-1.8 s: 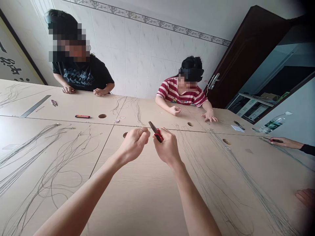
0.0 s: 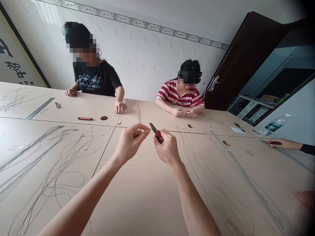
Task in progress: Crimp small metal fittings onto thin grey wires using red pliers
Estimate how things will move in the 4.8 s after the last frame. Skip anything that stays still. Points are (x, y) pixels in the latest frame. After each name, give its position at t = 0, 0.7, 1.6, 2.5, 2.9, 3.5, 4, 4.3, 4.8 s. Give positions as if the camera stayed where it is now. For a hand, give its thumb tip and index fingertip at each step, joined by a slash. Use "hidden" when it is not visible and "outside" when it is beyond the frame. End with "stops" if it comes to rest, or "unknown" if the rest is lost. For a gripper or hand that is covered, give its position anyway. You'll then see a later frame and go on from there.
red and black pliers: (158, 134) (166, 130) (164, 131) (164, 131) (161, 131) (165, 129) (167, 129) (165, 130) (166, 132)
right hand: (157, 138)/(155, 140) (157, 132)/(157, 136) (155, 134)/(158, 139) (156, 132)/(160, 137) (152, 132)/(155, 138) (155, 132)/(155, 135) stops

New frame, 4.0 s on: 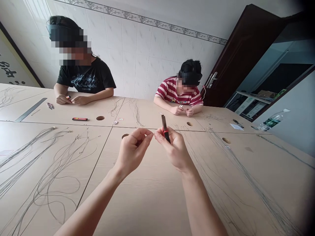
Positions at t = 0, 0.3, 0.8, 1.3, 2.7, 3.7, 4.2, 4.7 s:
red and black pliers: (166, 130) (164, 131) (165, 133) (164, 134) (165, 133) (171, 129) (173, 128) (162, 138)
thin grey wire: (154, 134) (152, 132) (152, 133) (152, 135) (152, 135) (141, 126) (157, 130) (138, 138)
left hand: (150, 136)/(151, 140) (147, 134)/(150, 136) (146, 135)/(150, 136) (149, 135)/(150, 139) (149, 134)/(150, 139) (95, 114)/(100, 110) unknown
right hand: (155, 132)/(158, 139) (154, 134)/(157, 140) (155, 133)/(157, 139) (153, 135)/(157, 141) (154, 135)/(158, 142) (161, 131)/(164, 137) (166, 128)/(167, 134) (152, 140)/(156, 146)

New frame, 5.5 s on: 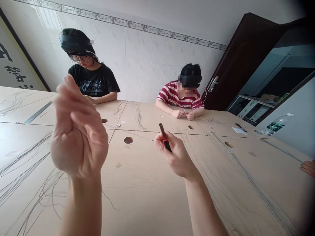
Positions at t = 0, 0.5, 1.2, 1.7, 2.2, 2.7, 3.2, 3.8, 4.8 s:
red and black pliers: (165, 139) (161, 152) (188, 134) (184, 132) (173, 134) (167, 140) (168, 138) (167, 138) (166, 135)
thin grey wire: (138, 136) (132, 148) (147, 170) (152, 185) (121, 191) (149, 133) (142, 155) (142, 158) (140, 160)
left hand: (71, 99)/(70, 75) (97, 107)/(116, 104) (163, 143)/(170, 167) (173, 162)/(171, 194) (106, 117)/(132, 146) (137, 115)/(156, 121) (150, 127)/(152, 142) (150, 135)/(150, 141) (148, 134)/(148, 139)
right hand: (155, 140)/(158, 147) (150, 153)/(158, 160) (176, 131)/(177, 139) (173, 130)/(174, 137) (163, 134)/(165, 141) (155, 138)/(159, 146) (157, 137)/(160, 144) stops

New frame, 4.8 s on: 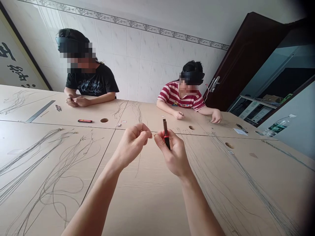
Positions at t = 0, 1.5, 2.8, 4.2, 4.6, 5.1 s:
red and black pliers: (166, 135) (165, 136) (168, 136) (162, 136) stops
thin grey wire: (139, 159) (145, 158) (149, 154) (143, 155) (146, 155) (148, 156)
left hand: (148, 134)/(148, 138) (152, 133)/(150, 140) (154, 134)/(151, 139) (145, 131)/(143, 135) (149, 132)/(146, 136) (151, 134)/(149, 137)
right hand: (155, 135)/(158, 142) (154, 135)/(158, 143) (158, 136)/(162, 143) (162, 140)/(159, 139) stops

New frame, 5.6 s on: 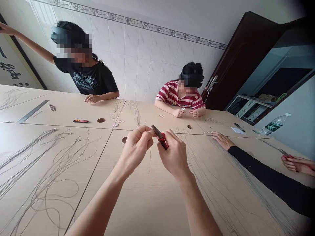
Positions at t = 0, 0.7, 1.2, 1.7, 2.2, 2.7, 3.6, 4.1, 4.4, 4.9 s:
thin grey wire: (150, 155) (155, 145) (159, 139) (162, 137) (159, 140) (158, 141) (152, 154) (153, 152) (152, 153) (147, 153)
left hand: (152, 132)/(154, 141) (156, 137)/(150, 146) (160, 134)/(146, 148) (161, 134)/(147, 149) (158, 137)/(142, 154) (156, 138)/(142, 155) (157, 138)/(152, 146) (159, 133)/(157, 136) (158, 132)/(156, 137) (155, 131)/(154, 135)
right hand: (163, 143)/(158, 143) (161, 142)/(160, 145) (162, 141)/(164, 146) (161, 138)/(165, 145) (158, 141)/(162, 147) (158, 142)/(159, 146) (159, 140)/(159, 144) (158, 142)/(156, 144) (158, 143)/(156, 145) (157, 142)/(155, 142)

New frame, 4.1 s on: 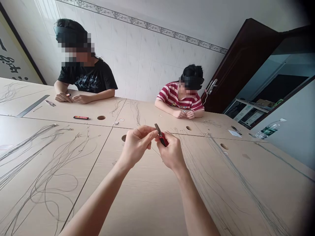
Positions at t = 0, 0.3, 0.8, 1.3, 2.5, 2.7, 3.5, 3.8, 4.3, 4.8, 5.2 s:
red and black pliers: (161, 136) (161, 136) (162, 135) (169, 133) (169, 137) (170, 139) (172, 137) (171, 137) (169, 136) (172, 135) (174, 135)
thin grey wire: (153, 149) (152, 150) (147, 150) (151, 150) (151, 155) (151, 156) (150, 156) (152, 155) (152, 153) stops
left hand: (160, 131)/(158, 134) (158, 130)/(157, 134) (155, 129)/(155, 132) (157, 132)/(159, 133) (157, 132)/(155, 139) (157, 132)/(155, 141) (155, 133)/(157, 138) stops
right hand: (158, 140)/(156, 141) (157, 141)/(156, 143) (157, 140)/(155, 139) (159, 133)/(160, 139) (158, 137)/(161, 143) (160, 136)/(161, 142) (160, 136)/(164, 144) (159, 138)/(161, 144) (158, 138)/(160, 143) (160, 136)/(163, 143) (162, 136)/(165, 142)

